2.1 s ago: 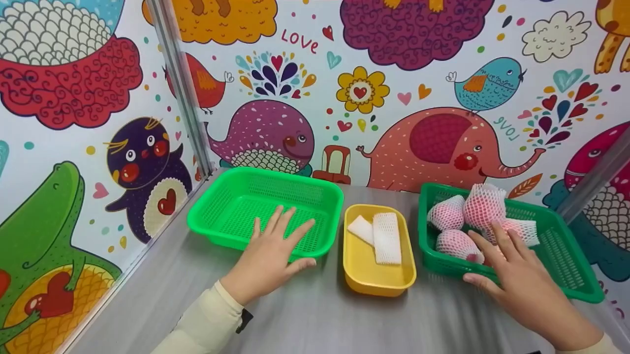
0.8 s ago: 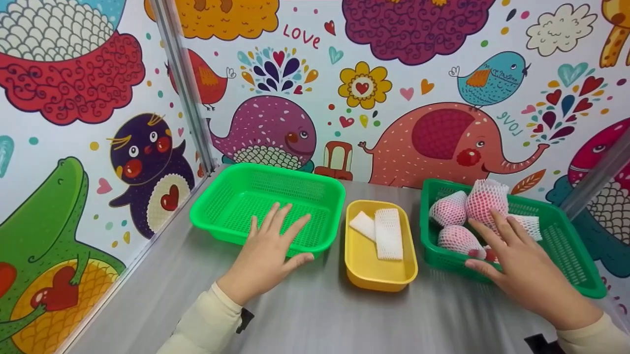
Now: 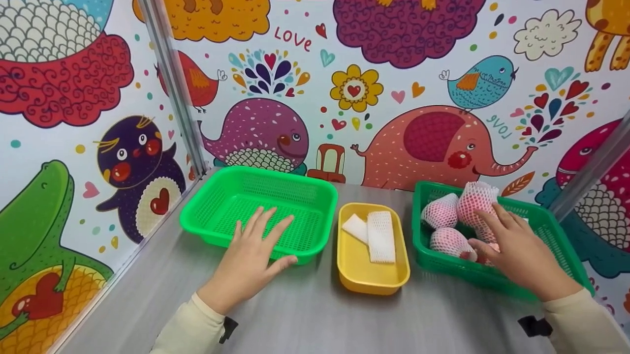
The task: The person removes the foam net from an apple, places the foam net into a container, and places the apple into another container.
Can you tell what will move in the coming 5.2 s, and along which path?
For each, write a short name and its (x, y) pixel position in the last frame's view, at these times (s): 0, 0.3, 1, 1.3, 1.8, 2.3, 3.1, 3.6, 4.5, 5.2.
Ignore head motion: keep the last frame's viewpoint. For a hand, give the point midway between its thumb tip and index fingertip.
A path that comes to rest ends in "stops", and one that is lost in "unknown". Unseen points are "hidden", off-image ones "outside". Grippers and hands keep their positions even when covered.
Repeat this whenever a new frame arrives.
red apple: (475, 207) (475, 207) (475, 207) (475, 207) (474, 209) (473, 206) (466, 201) (463, 201) (472, 203) (480, 196)
white foam net: (476, 204) (476, 204) (476, 204) (476, 204) (476, 205) (475, 203) (465, 197) (463, 198) (473, 201) (481, 193)
left hand: (293, 241) (289, 242) (285, 243) (282, 242) (277, 243) (279, 247) stops
right hand: (470, 230) (474, 225) (480, 217) (481, 218) (473, 219) (472, 215) (463, 208) (460, 208) (467, 211) (478, 203)

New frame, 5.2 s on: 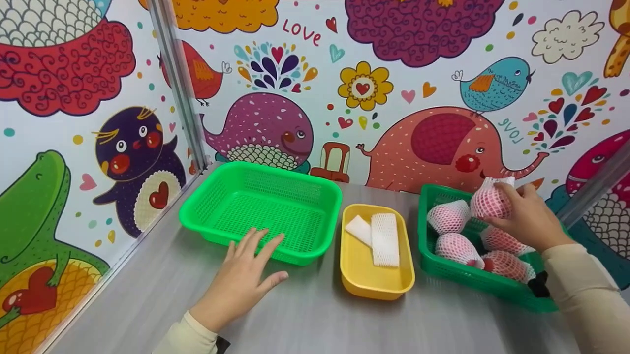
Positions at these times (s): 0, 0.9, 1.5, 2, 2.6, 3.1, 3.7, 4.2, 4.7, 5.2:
white foam net: (492, 200) (494, 191) (491, 192) (491, 193) (492, 192) (489, 193) (494, 196) (500, 198) (506, 197) (507, 200)
left hand: (286, 258) (285, 259) (293, 259) (298, 259) (303, 260) (307, 259) unknown
right hand: (487, 209) (493, 202) (491, 206) (492, 207) (493, 207) (489, 207) (499, 208) (505, 211) (513, 213) (515, 216)

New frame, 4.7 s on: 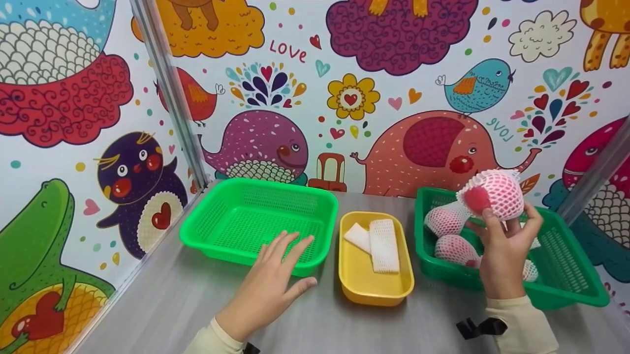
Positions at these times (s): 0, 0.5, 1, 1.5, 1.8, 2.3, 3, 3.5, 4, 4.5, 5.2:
red apple: (492, 197) (493, 199) (500, 204) (498, 204) (501, 206) (498, 209) (492, 210) (488, 212) (483, 213) (481, 212) (463, 211)
white foam net: (495, 195) (496, 197) (503, 202) (501, 202) (503, 204) (501, 208) (495, 208) (491, 211) (486, 211) (484, 210) (467, 211)
right hand: (503, 210) (505, 213) (512, 218) (509, 218) (514, 219) (510, 218) (515, 220) (511, 220) (503, 218) (502, 217) (485, 220)

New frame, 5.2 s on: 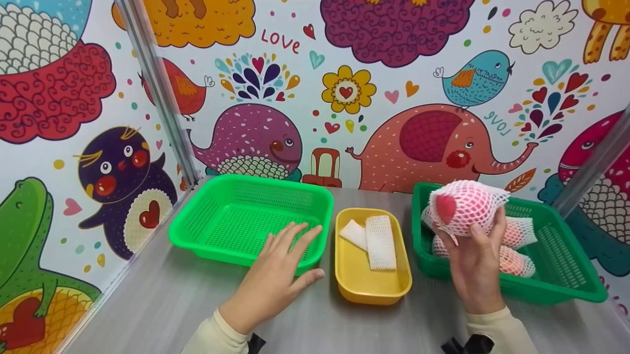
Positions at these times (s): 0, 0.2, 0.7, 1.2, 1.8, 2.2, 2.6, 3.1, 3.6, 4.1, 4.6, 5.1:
red apple: (464, 207) (457, 206) (447, 208) (434, 212) (425, 216) (425, 216) (421, 220) (412, 224) (398, 231) (382, 241) (369, 249) (359, 252)
white foam net: (468, 207) (462, 206) (452, 208) (439, 212) (430, 216) (430, 216) (425, 220) (417, 224) (403, 230) (387, 241) (374, 249) (363, 251)
right hand: (486, 217) (481, 217) (467, 220) (454, 222) (443, 224) (445, 226) (437, 228) (428, 232) (415, 239) (398, 245) (385, 254) (376, 258)

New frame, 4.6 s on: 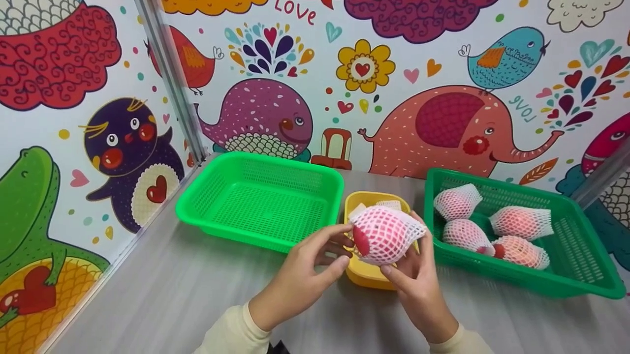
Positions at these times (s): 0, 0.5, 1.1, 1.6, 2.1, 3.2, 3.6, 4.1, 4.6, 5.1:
red apple: (381, 235) (371, 237) (348, 291) (346, 330) (345, 331) (333, 335) (336, 338) (339, 337) (339, 337) (344, 336)
white foam net: (386, 235) (375, 236) (352, 289) (349, 327) (350, 329) (382, 292) (389, 247) (367, 256) (365, 256) (373, 267)
left hand: (353, 248) (350, 246) (339, 302) (336, 335) (335, 330) (341, 340) (344, 342) (348, 343) (349, 342) (354, 340)
right hand: (397, 240) (387, 245) (373, 293) (363, 335) (354, 329) (395, 284) (397, 257) (372, 275) (366, 270) (368, 271)

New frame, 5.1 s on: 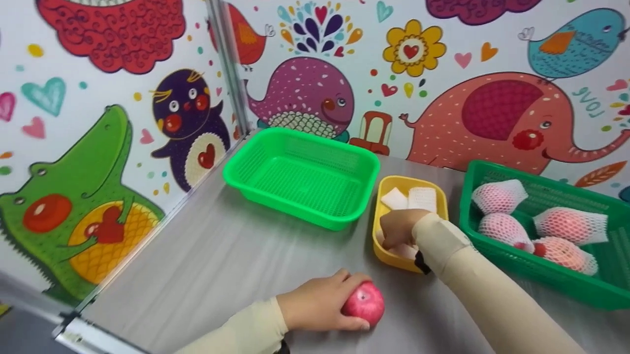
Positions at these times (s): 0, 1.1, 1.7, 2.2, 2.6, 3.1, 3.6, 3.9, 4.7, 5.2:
red apple: (362, 304) (282, 166) (261, 166) (257, 175) stops
left hand: (371, 309) (288, 167) (265, 168) (260, 178) stops
right hand: (393, 251) (391, 256) (387, 253) (381, 253) (380, 251) (386, 248) (468, 209) (498, 228) (493, 221) (493, 229)

